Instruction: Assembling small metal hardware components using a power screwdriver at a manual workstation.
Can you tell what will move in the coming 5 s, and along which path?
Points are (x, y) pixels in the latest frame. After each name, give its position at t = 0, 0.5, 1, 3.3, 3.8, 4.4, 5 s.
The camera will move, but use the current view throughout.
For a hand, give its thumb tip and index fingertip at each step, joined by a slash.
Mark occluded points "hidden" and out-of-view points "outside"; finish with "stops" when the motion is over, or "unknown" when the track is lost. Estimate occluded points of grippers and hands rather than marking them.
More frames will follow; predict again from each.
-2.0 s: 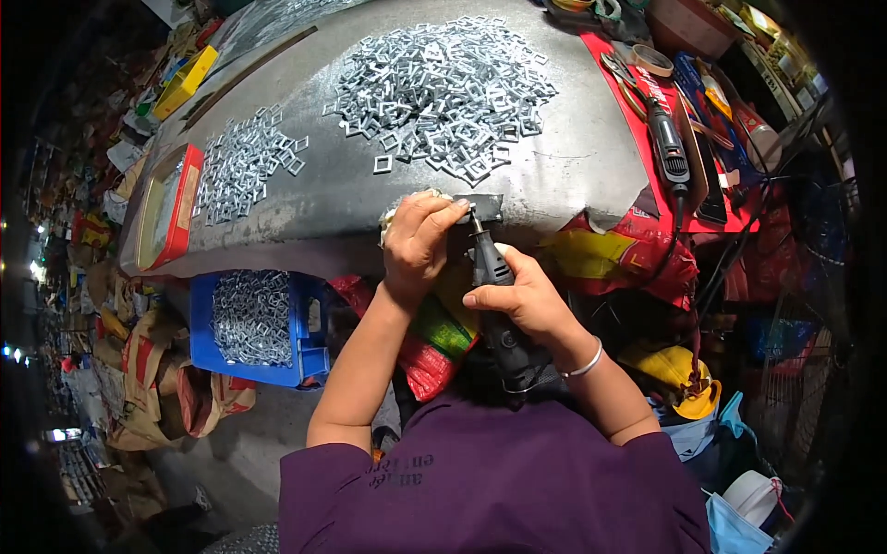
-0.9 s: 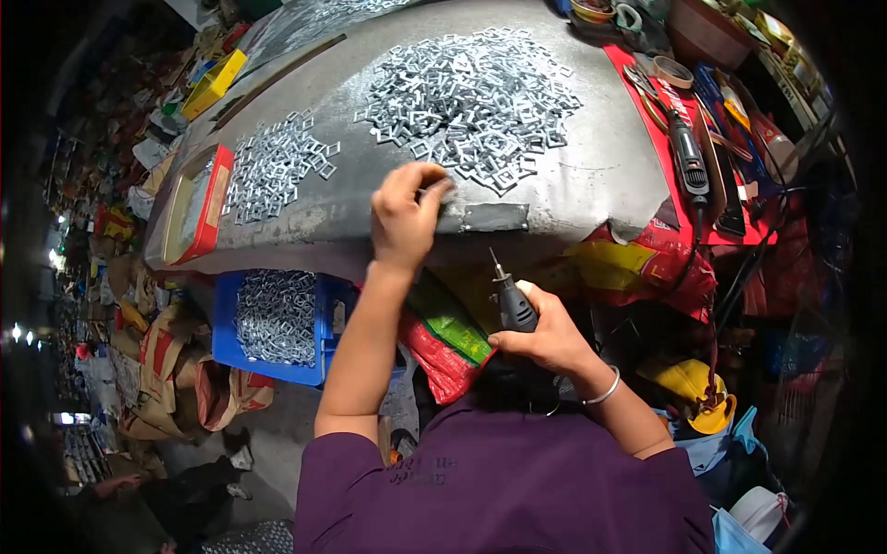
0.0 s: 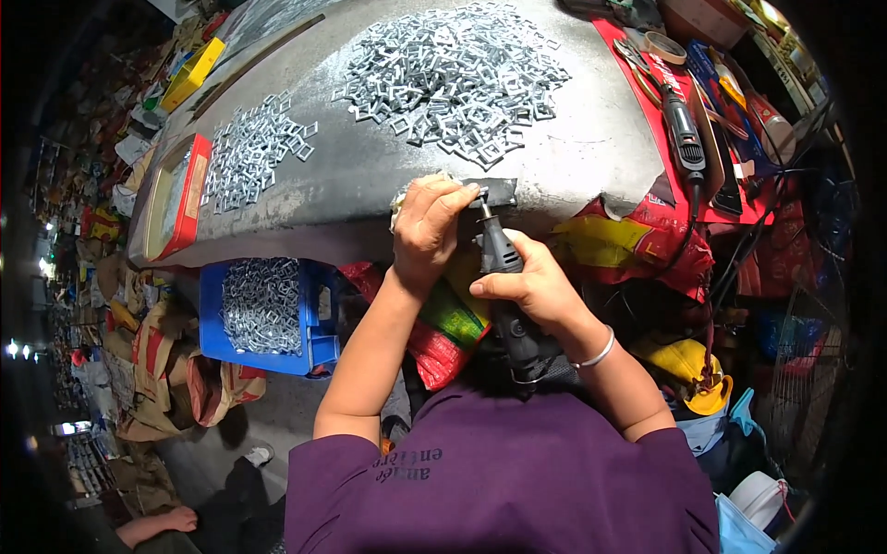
black handheld rotary power tool: (509, 294) (521, 300) (560, 276) (522, 283) (574, 261) (547, 308) (540, 300)
small square metal buckle: (478, 195) (450, 182) hidden hidden hidden hidden hidden
left hand: (464, 205)/(477, 190) (425, 182)/(431, 168) (432, 107)/(432, 113) (327, 116)/(320, 112) unknown
right hand: (478, 291)/(475, 252) (494, 301)/(491, 262) (541, 232)/(529, 228) (511, 235)/(505, 252) (585, 221)/(570, 238) (526, 252)/(520, 260) (509, 259)/(507, 273)

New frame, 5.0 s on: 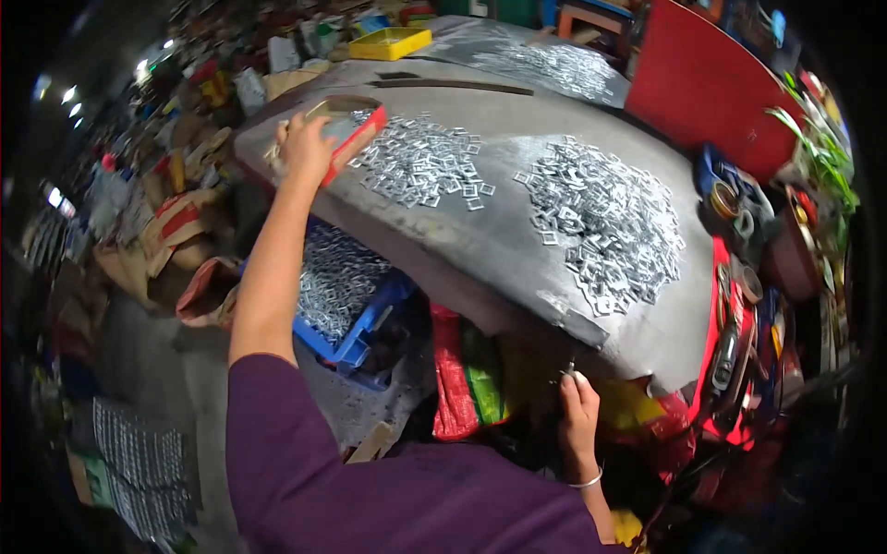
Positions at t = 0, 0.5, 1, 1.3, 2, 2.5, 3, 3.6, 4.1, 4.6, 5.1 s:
black handheld rotary power tool: (568, 422) (549, 433) (566, 433) (558, 415) (575, 383) (567, 375) (563, 366) (548, 387) (534, 406) (563, 419) (556, 414)
small square metal buckle: hidden hidden hidden hidden hidden hidden hidden hidden hidden (578, 315) (585, 332)
left hand: (341, 133)/(342, 115) (545, 187)/(541, 166) (597, 259)/(598, 230) (615, 282)/(643, 274) (602, 224)/(601, 217) (554, 190)/(555, 187) (529, 220)/(523, 206) (520, 219)/(519, 214) (486, 239)/(491, 230) (562, 317)/(568, 311) (571, 331)/(585, 327)
right hand: (567, 383)/(558, 391) (568, 401)/(559, 406) (575, 401)/(565, 401) (576, 379)/(565, 385) (580, 369)/(565, 375) (570, 365)/(558, 368) (557, 356)/(549, 358) (546, 353)/(541, 353) (547, 377)/(540, 383) (582, 376)/(563, 378) (580, 364)/(560, 377)

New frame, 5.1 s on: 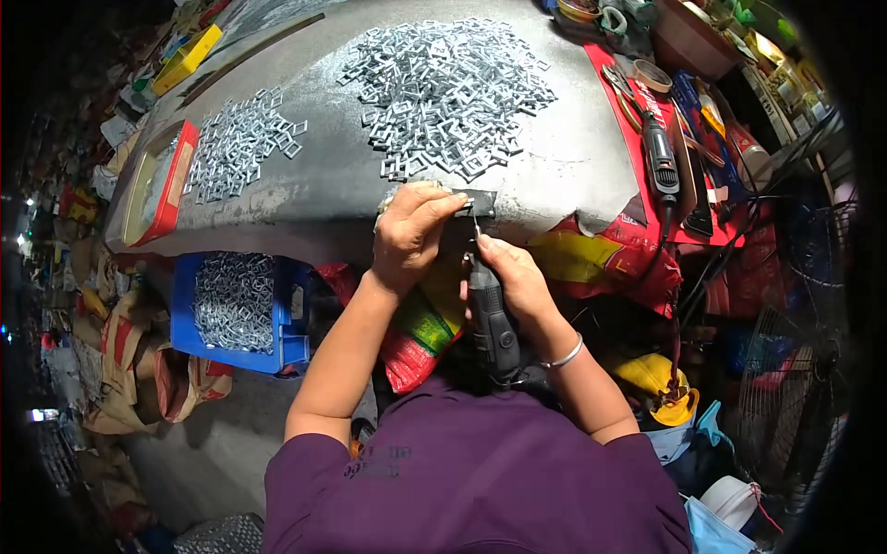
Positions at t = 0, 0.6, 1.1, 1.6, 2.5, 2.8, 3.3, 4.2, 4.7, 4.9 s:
black handheld rotary power tool: (491, 307) (485, 303) (489, 323) (500, 318) (473, 306) (488, 322) (496, 323) (475, 306) (462, 299) (501, 274)
small square metal buckle: (466, 206) (464, 206) (370, 163) hidden hidden hidden hidden hidden hidden hidden
small square metal buckle: hidden hidden hidden (456, 186) (463, 207) (388, 167) hidden hidden hidden hidden
small square metal buckle: hidden hidden hidden hidden hidden hidden (435, 175) (455, 209) hidden hidden
left hand: (450, 214)/(462, 201) (451, 217)/(463, 202) (363, 172)/(363, 155) (435, 193)/(435, 178) (449, 217)/(463, 203) (373, 174)/(376, 161) (431, 187)/(424, 176) (440, 221)/(452, 202) (338, 179)/(343, 157) (309, 89)/(307, 82)
right hand: (483, 243)/(472, 267) (478, 227)/(467, 257) (476, 259)/(472, 280) (487, 255)/(480, 275) (468, 234)/(459, 260) (473, 259)/(471, 279) (479, 263)/(475, 283) (462, 234)/(455, 258) (446, 257)/(448, 277) (500, 229)/(493, 255)

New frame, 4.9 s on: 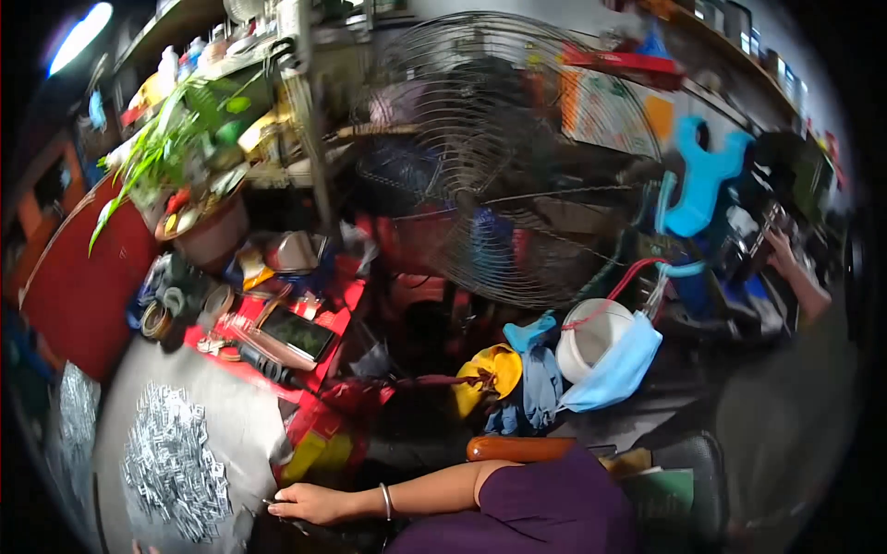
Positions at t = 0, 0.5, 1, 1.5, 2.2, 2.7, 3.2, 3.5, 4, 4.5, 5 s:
black handheld rotary power tool: (308, 518) (308, 505) (277, 455) (230, 419) stops
left hand: (144, 528)/(139, 525) (177, 466)/(152, 458) (181, 490)/(162, 476) (186, 507)/(167, 498) (193, 502)/(177, 498) (193, 502)/(176, 499) (190, 499)/(172, 491) (192, 502)/(174, 495) (194, 504)/(175, 495) (195, 503)/(175, 496) (201, 508)/(180, 500)
right hand: (272, 507)/(293, 516) (272, 496)/(290, 505) (228, 442)/(239, 443) (221, 412)/(219, 399) stops

